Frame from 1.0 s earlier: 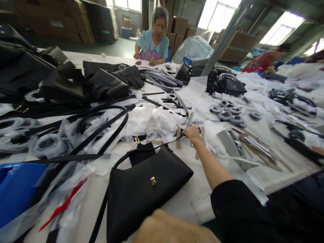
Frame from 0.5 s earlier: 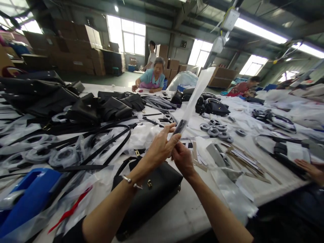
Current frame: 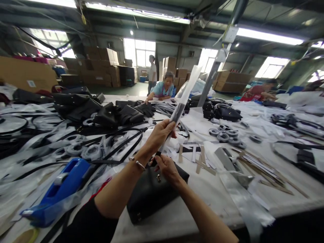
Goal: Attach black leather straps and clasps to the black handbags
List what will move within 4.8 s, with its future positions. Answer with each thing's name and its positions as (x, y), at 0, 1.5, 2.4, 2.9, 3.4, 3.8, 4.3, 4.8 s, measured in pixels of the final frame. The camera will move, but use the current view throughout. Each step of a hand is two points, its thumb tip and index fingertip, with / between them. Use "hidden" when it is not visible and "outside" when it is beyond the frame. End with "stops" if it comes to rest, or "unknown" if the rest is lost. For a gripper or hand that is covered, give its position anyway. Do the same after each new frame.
black leather handbag with gold clasp: (154, 192) (154, 192) (154, 192) (154, 192) (154, 192) (158, 185) (159, 192) (158, 194)
black leather strap in clear plastic sleeve: (173, 122) (184, 134) (205, 155) (200, 151) (199, 147) (191, 150) (191, 145) (187, 148)
left hand: (176, 122)/(176, 129) (173, 156)/(172, 161) (168, 158)/(171, 157) (158, 160)/(160, 158) (162, 161)/(165, 161) (145, 154)/(147, 156) (142, 158)/(144, 159) (145, 165)/(148, 162)
right hand: (155, 155)/(152, 160) (158, 169)/(158, 168) (242, 142)/(223, 143) (245, 139)/(222, 139) (242, 138)/(219, 137) (238, 136)/(218, 138) (240, 138)/(219, 138) (229, 137)/(225, 141)

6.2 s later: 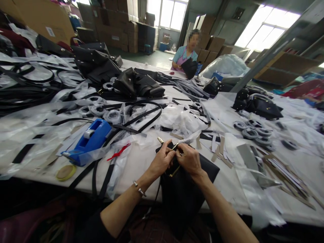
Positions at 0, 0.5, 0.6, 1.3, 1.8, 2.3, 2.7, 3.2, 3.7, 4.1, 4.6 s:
black leather handbag with gold clasp: (186, 187) (185, 193) (185, 194) (186, 195) (188, 193) (189, 193) (190, 187) (190, 184) (193, 182) (190, 186) (191, 184)
black leather strap in clear plastic sleeve: (190, 138) (197, 135) (197, 136) (197, 148) (195, 143) (191, 142) (189, 144) (190, 142) (190, 142) (188, 142) (192, 141)
left hand: (175, 151)/(173, 141) (177, 158)/(178, 146) (178, 161)/(181, 151) (182, 168)/(184, 158) (178, 161)/(183, 154) (173, 157)/(174, 150) (173, 159)/(177, 153) (176, 162)/(180, 153) (171, 153)/(171, 151) (174, 160)/(175, 150) (174, 154)/(178, 155)
right hand: (179, 148)/(176, 151) (186, 150)/(185, 150) (186, 153)/(185, 154) (191, 160)/(191, 162) (188, 158)/(187, 161) (184, 159)/(185, 160) (181, 157)/(179, 160) (180, 158)/(178, 161) (178, 157)/(176, 159) (178, 158)/(177, 161) (178, 156)/(176, 158)

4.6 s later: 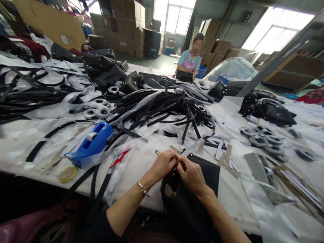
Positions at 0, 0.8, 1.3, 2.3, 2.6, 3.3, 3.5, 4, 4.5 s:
black leather handbag with gold clasp: (192, 194) (193, 200) (193, 201) (192, 201) (192, 201) (191, 201) (191, 201) (193, 200) (193, 197)
black leather strap in clear plastic sleeve: (193, 148) (189, 155) (186, 153) (184, 154) (185, 155) (184, 156) (184, 157) (181, 160) (180, 161)
left hand: (175, 160)/(179, 162) (171, 161)/(173, 162) (169, 164)/(171, 167) (168, 170)/(169, 169) (169, 170)/(170, 171) (172, 172)/(173, 166) (170, 169)/(169, 165) (169, 182)/(169, 171) (159, 179)/(164, 181)
right hand: (179, 163)/(177, 164) (168, 172)/(171, 177) (170, 174)/(171, 180) (168, 174)/(170, 182) (177, 170)/(176, 173) (178, 171)/(176, 175) (176, 175)/(175, 178) (170, 183)/(170, 187) (162, 200)/(162, 202)

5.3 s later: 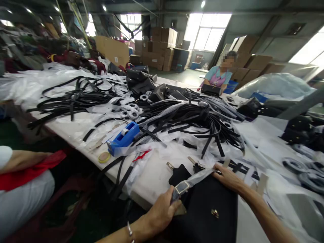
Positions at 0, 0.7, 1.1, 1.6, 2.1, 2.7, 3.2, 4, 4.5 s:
black leather handbag with gold clasp: (208, 209) (196, 181) (193, 177) (184, 192) (184, 192) (184, 192) (180, 189) (182, 242) (170, 217)
black leather strap in clear plastic sleeve: (200, 176) (225, 181) (241, 205) (272, 240) outside outside (241, 225) (275, 205) (231, 208)
right hand: (214, 172)/(215, 174) (224, 207)/(222, 212) (250, 220)/(234, 215) outside outside outside outside/(243, 241) outside (171, 218)/(178, 226)

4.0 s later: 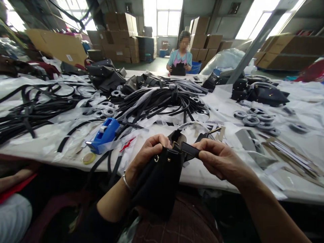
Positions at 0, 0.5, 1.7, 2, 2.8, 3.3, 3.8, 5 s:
black leather handbag with gold clasp: (159, 177) (153, 171) (167, 152) (171, 155) (165, 154) (170, 159) (171, 159) (175, 159)
black leather strap in clear plastic sleeve: (202, 128) (186, 144) (195, 123) (197, 119) (203, 126) (215, 132) (225, 133) (218, 156)
left hand: (165, 146)/(162, 151) (133, 175)/(135, 169) (159, 171)/(159, 165) (160, 164)/(156, 154) (155, 156)/(154, 150) (164, 156)/(162, 151) (168, 160)/(167, 155) (172, 171)/(169, 164)
right hand: (198, 151)/(199, 156) (152, 169)/(158, 172) unknown

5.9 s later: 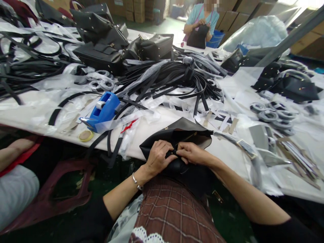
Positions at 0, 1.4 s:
left hand: (177, 155)/(173, 152) (140, 156)/(142, 157)
right hand: (175, 152)/(181, 155) (172, 161)/(172, 155)

